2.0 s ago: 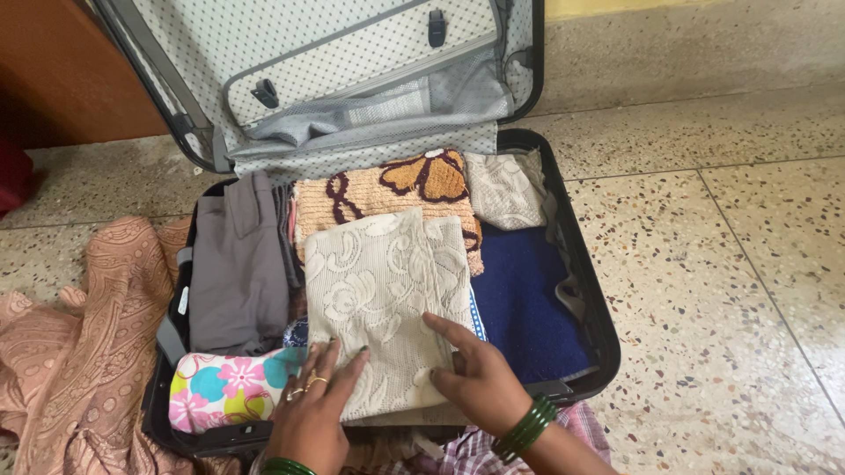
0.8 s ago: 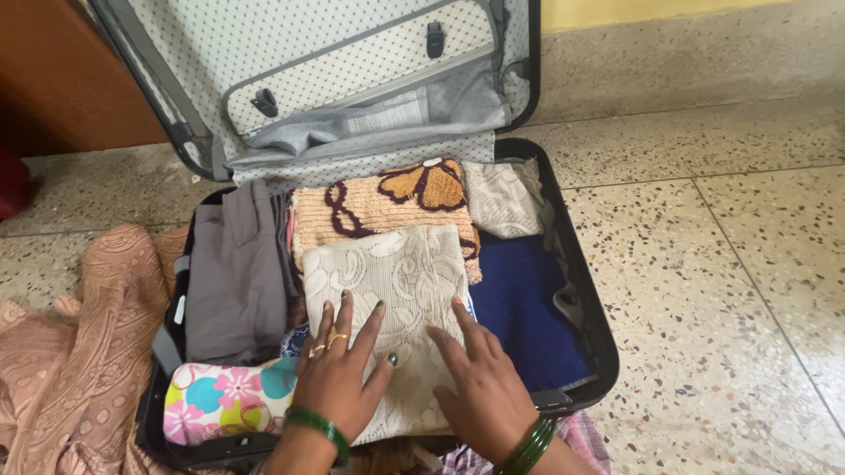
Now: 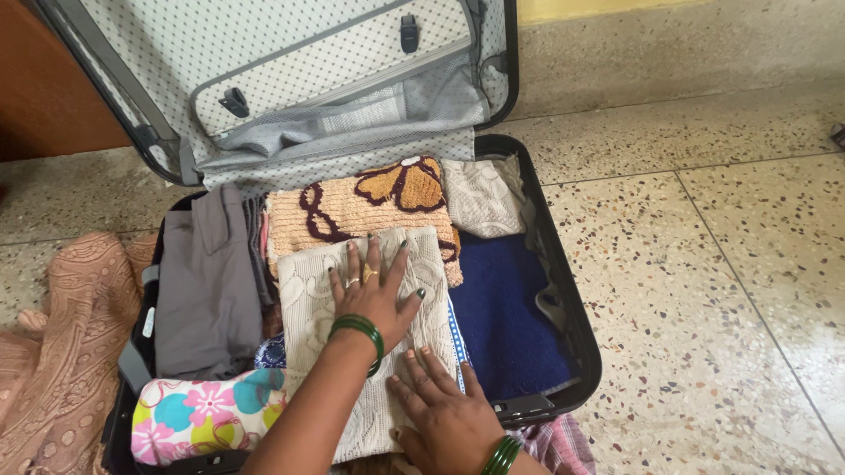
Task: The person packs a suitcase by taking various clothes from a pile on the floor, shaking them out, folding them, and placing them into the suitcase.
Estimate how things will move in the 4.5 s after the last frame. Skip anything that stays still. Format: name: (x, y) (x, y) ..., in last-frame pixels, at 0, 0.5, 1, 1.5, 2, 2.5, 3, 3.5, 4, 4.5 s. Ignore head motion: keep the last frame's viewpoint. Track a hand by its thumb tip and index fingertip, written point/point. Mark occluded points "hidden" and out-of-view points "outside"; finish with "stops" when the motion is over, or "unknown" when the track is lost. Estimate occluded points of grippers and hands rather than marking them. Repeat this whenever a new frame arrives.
cream floral lace cloth: (367, 338) (365, 337) (367, 342) (371, 348) (395, 331) (407, 336) (404, 328) (403, 341) (406, 342) (353, 315)
left hand: (417, 296)/(403, 245) (418, 286)/(403, 237) (302, 357)/(263, 328) (299, 327)/(303, 307) (395, 321)/(362, 264) (417, 297)/(405, 258) (428, 438)/(423, 399) (379, 338)/(354, 311) (372, 315)/(391, 310) (312, 304)/(324, 279)
right hand: (400, 439)/(395, 380) (398, 437)/(396, 380) (389, 429)/(387, 366) (359, 437)/(343, 397) (389, 437)/(395, 357) (426, 376)/(424, 366) (438, 379)/(438, 332) (433, 370)/(460, 315) (435, 345)/(441, 327) (435, 373)/(424, 333)

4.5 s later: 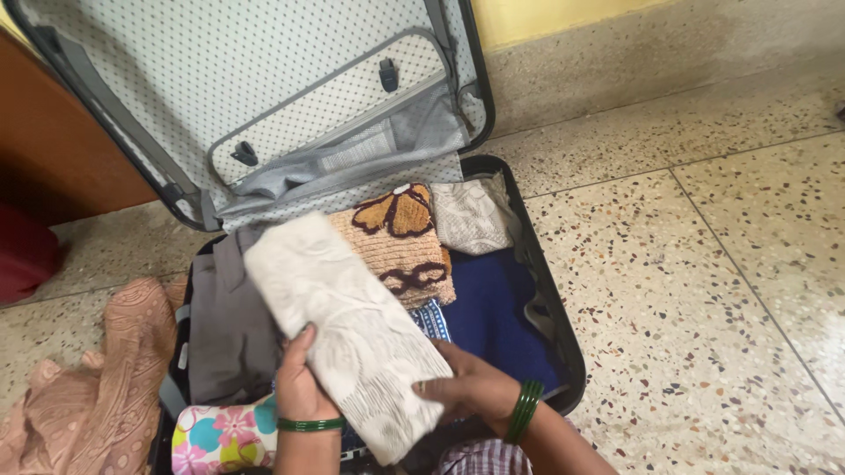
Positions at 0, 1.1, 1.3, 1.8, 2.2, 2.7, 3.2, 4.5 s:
cream floral lace cloth: (349, 335) (353, 343) (313, 346) (271, 352) (288, 354) (280, 357) stops
left hand: (311, 328)/(323, 304) (272, 354)/(266, 342) (235, 359)/(220, 355) (207, 381)/(183, 359) (226, 392)/(216, 359) (222, 398)/(210, 363) (221, 396)/(210, 363) (296, 373)/(245, 349)
right hand: (421, 383)/(417, 346) (442, 337)/(445, 286) (392, 333)/(389, 288) (339, 329)/(325, 299) (347, 340)/(336, 311) (348, 335)/(331, 306) (343, 343)/(331, 309) (256, 387)/(252, 345)

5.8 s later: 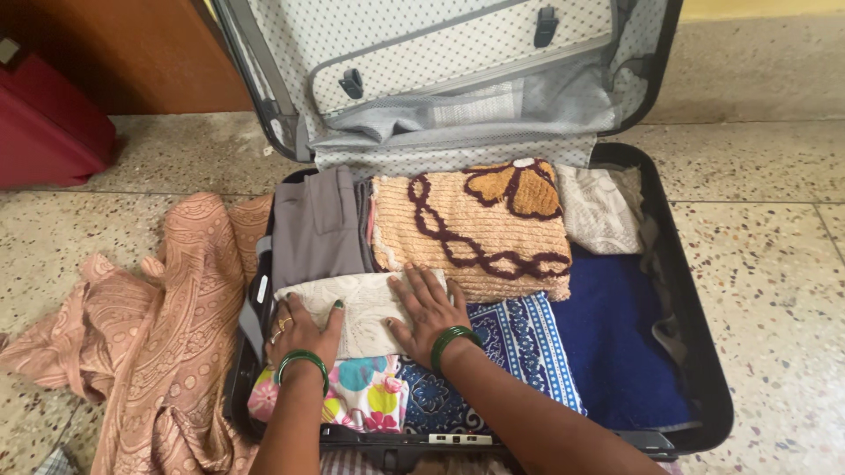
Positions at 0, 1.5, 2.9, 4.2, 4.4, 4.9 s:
left hand: (339, 307)/(287, 293) (337, 312)/(284, 295) (388, 302)/(362, 274) (410, 316)/(381, 281) (410, 321)/(384, 286) (357, 370)/(348, 325)
right hand: (390, 322)/(394, 279) (388, 320)/(394, 276) (400, 340)/(396, 302) (449, 310)/(435, 281) (448, 324)/(434, 286) (452, 413)/(461, 356)

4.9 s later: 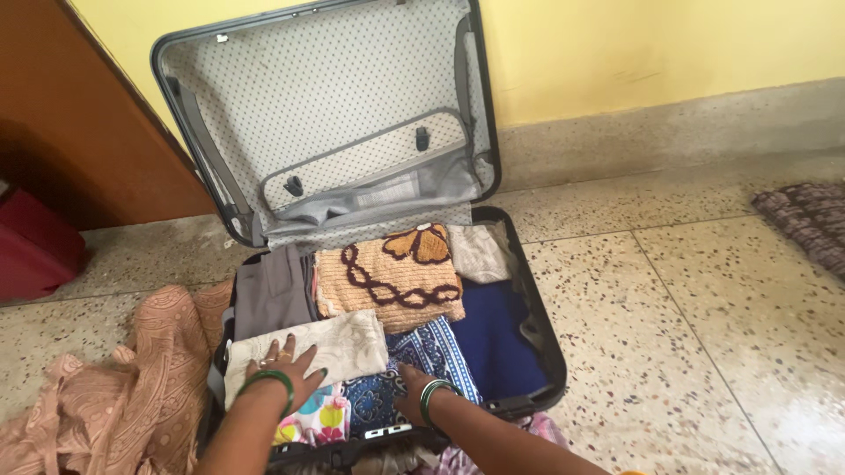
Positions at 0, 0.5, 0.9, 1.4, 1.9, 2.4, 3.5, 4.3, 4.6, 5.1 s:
gray suitcase strap: (531, 332) (531, 332) (531, 332) (526, 326) (527, 316) (601, 284) (557, 303) (562, 318) stops
left hand: (321, 373)/(314, 346) (310, 375)/(310, 337) (435, 335)/(433, 304) (500, 319)/(486, 303) (524, 302)/(518, 310) (580, 269)/(578, 263) (552, 302)/(546, 293) (452, 344)/(466, 322) (423, 352)/(433, 326) (346, 379)/(345, 356)
right hand: (397, 402)/(401, 363) (421, 398)/(417, 372) (507, 347)/(518, 318) (499, 359)/(516, 334) (530, 325)/(535, 324) (606, 287)/(603, 288) (560, 321)/(566, 311) (475, 347)/(479, 327) (445, 348)/(448, 330) (393, 366)/(393, 349)

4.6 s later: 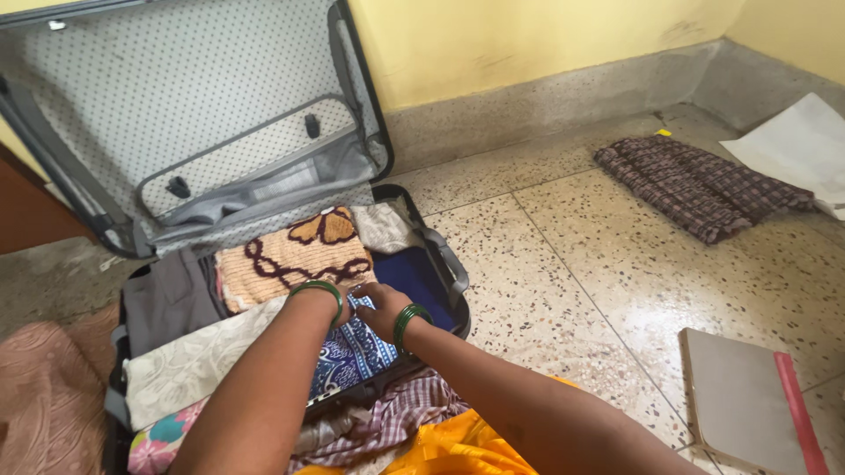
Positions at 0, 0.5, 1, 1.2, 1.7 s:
left hand: (337, 318)/(344, 295) (265, 359)/(261, 341) (232, 365)/(227, 342) (223, 353)/(213, 332) (158, 360)/(158, 317)
right hand: (357, 309)/(358, 294) (310, 337)/(308, 323) (297, 347)/(290, 337) (310, 347)/(301, 337) (317, 345)/(308, 333)

